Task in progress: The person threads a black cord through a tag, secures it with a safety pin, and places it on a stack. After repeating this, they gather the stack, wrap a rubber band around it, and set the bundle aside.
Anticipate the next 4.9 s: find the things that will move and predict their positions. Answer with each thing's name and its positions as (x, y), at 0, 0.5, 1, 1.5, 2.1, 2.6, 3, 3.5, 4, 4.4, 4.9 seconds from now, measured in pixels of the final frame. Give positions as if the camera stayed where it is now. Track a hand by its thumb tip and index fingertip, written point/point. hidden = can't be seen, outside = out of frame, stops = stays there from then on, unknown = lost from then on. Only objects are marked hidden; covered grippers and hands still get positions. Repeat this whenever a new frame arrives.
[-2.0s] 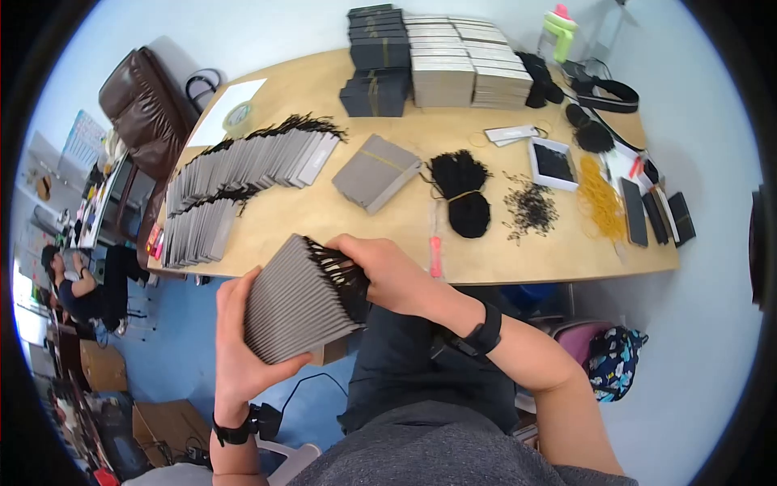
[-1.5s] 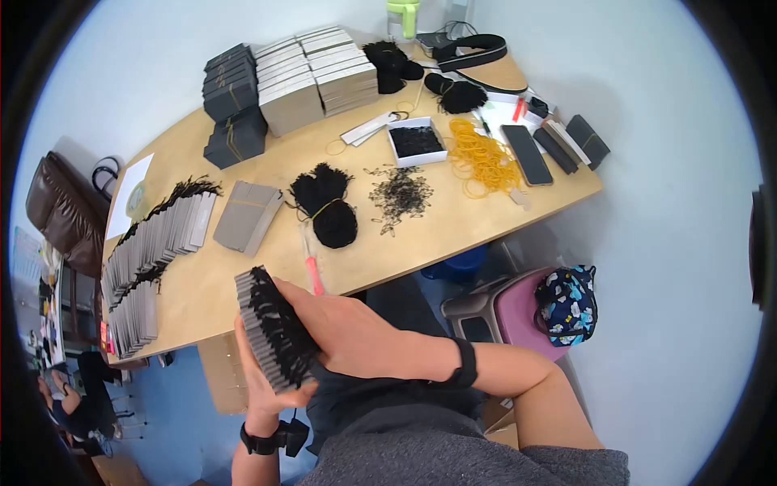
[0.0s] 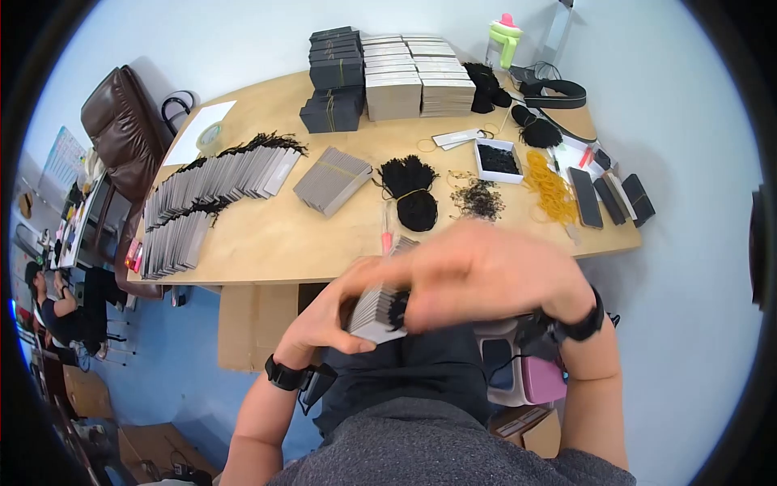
stack of gray tags with black cords: (381, 306) (325, 262) (345, 312) (301, 287) (338, 165) (329, 172) (329, 172) (329, 172) (329, 172) (328, 169) (341, 138)
yellow rubber band: hidden (407, 309) (373, 343) (308, 284) (338, 161) (335, 161) (335, 161) (335, 161) (335, 161) (336, 159) (343, 127)
banded bundle of gray tags: (333, 181) (333, 181) (333, 181) (333, 181) (333, 181) (333, 181) (333, 181) (333, 181) (333, 181) (335, 188) (327, 162)
stack of gray tags with black cords: (271, 170) (271, 170) (271, 170) (271, 170) (271, 170) (271, 170) (271, 170) (271, 170) (264, 162) (246, 146) (281, 217)
left hand: (375, 350)/(389, 259) (332, 328)/(333, 253) (331, 378)/(363, 292) (281, 327)/(326, 254) (341, 188)/(299, 150) (261, 208)/(217, 191) (284, 177)/(230, 170) (275, 180)/(230, 173) (275, 182)/(234, 172) (252, 159)/(223, 155) (286, 253)/(244, 202)
right hand: (412, 312)/(388, 300) (487, 258)/(488, 208) (414, 308)/(367, 265) (351, 333)/(332, 289) (400, 300)/(398, 278) (394, 303)/(388, 287) (377, 305)/(369, 288) (385, 308)/(379, 294) (374, 291)/(361, 271) (329, 215)/(308, 206) (298, 199)/(292, 160)

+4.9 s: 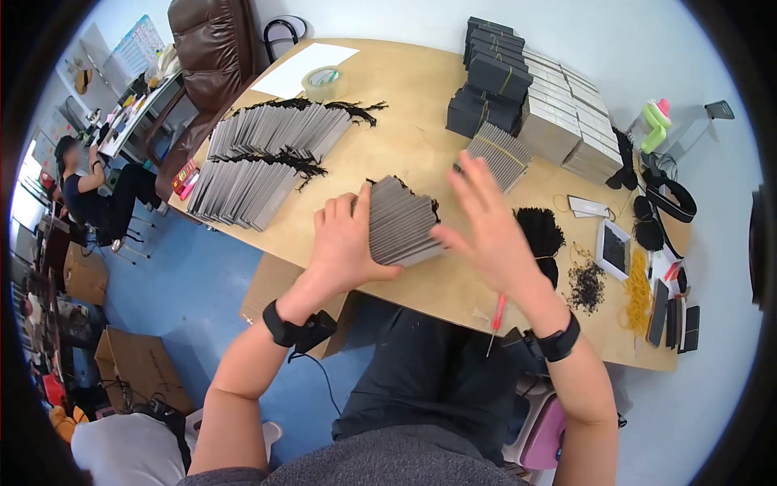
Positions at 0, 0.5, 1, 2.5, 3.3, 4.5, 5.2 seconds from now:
stack of gray tags with black cords: (401, 224) (386, 238) (388, 241) (397, 240) (393, 241) (391, 244) (386, 253)
left hand: (391, 268)/(361, 187) (392, 292)/(358, 206) (398, 293)/(363, 214) (401, 296)/(360, 214) (401, 297)/(360, 214) (399, 297)/(357, 214) (381, 267)/(356, 209)
right hand: (442, 224)/(454, 174) (384, 255)/(393, 199) (386, 246)/(398, 191) (411, 307)/(431, 257) (398, 280)/(419, 236) (388, 261)/(406, 207) (405, 290)/(394, 214)

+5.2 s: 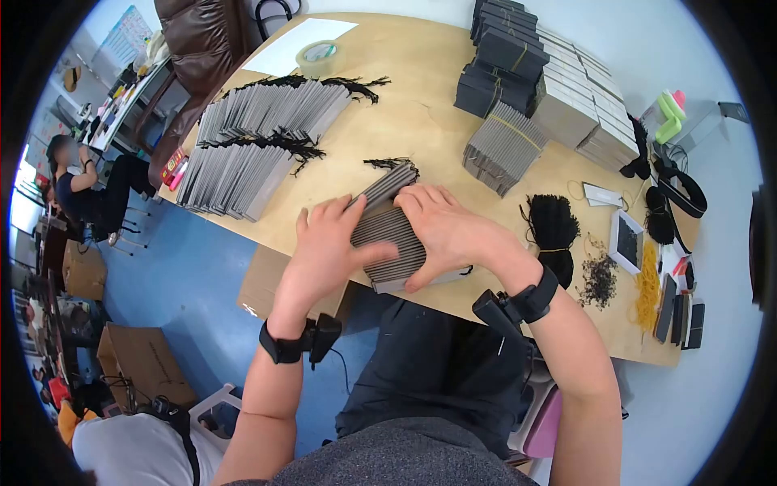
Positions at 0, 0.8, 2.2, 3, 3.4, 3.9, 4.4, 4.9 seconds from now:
stack of gray tags with black cords: (392, 243) (388, 248) (416, 251) (416, 242) (408, 238) (407, 260) (406, 325) (410, 317)
small bunch of gray corded tags: (387, 186) (327, 186) (308, 198) stops
left hand: (387, 260)/(358, 195) (306, 202)/(308, 176) (305, 230)/(277, 194) (412, 281)/(375, 203) (411, 283)/(392, 210) (373, 312)/(390, 214) (356, 372)/(392, 263) (355, 369)/(400, 249)
right hand: (413, 285)/(401, 201) (414, 282)/(398, 206) (440, 281)/(426, 204) (431, 207)/(437, 169) (403, 240)/(421, 185) (529, 185)/(489, 153) (497, 315)/(488, 323) (472, 338)/(449, 253)

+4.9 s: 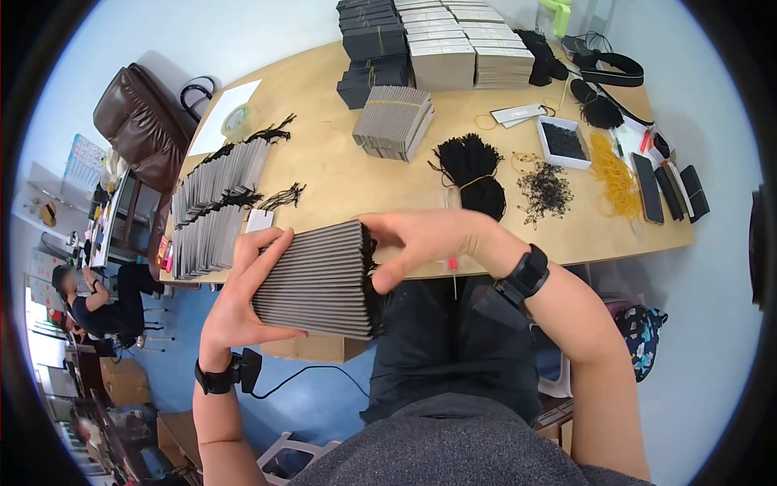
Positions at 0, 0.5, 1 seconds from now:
stack of gray tags with black cords: (318, 281) (311, 287) (292, 275)
left hand: (304, 340)/(288, 233) (297, 349)/(288, 242) (279, 332)/(264, 237)
right hand: (367, 279)/(340, 223) (366, 338)/(367, 323) (366, 323)/(376, 315)

